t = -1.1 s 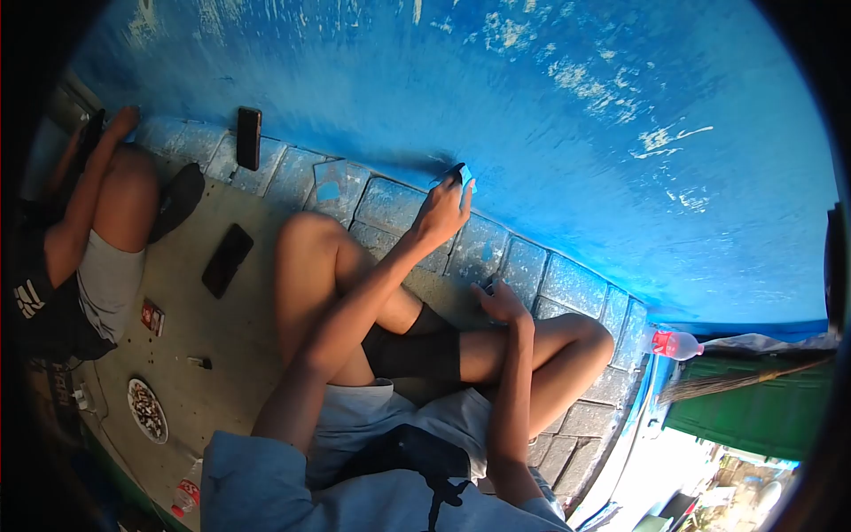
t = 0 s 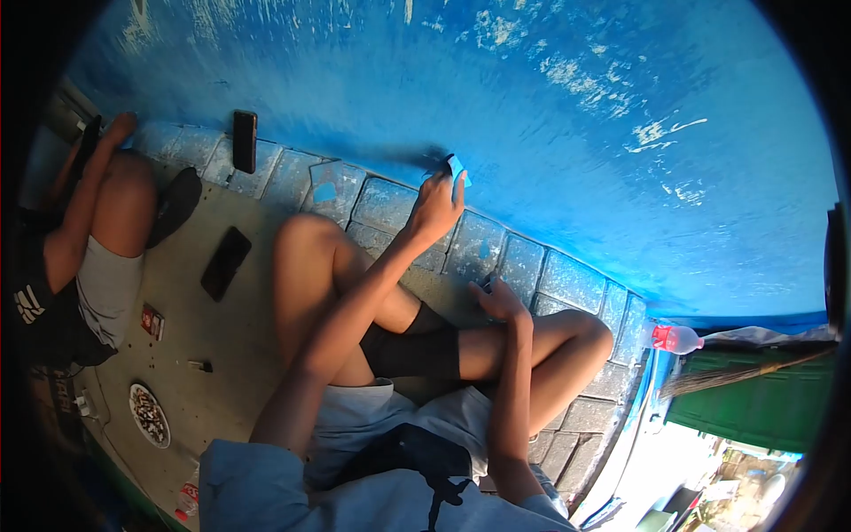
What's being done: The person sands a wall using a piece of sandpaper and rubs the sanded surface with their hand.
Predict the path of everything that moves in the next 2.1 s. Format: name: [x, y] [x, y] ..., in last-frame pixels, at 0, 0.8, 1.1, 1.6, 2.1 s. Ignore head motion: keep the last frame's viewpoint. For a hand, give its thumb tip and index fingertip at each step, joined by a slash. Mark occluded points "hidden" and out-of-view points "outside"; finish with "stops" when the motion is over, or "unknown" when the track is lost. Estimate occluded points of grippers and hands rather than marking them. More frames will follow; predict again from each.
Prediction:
small folded blue and black sandpaper: [455, 168] [476, 185] [482, 187] [475, 186] [479, 164]
left hand: [466, 178]/[461, 183] [486, 196]/[477, 199] [494, 197]/[487, 201] [487, 192]/[479, 195] [492, 176]/[484, 182]

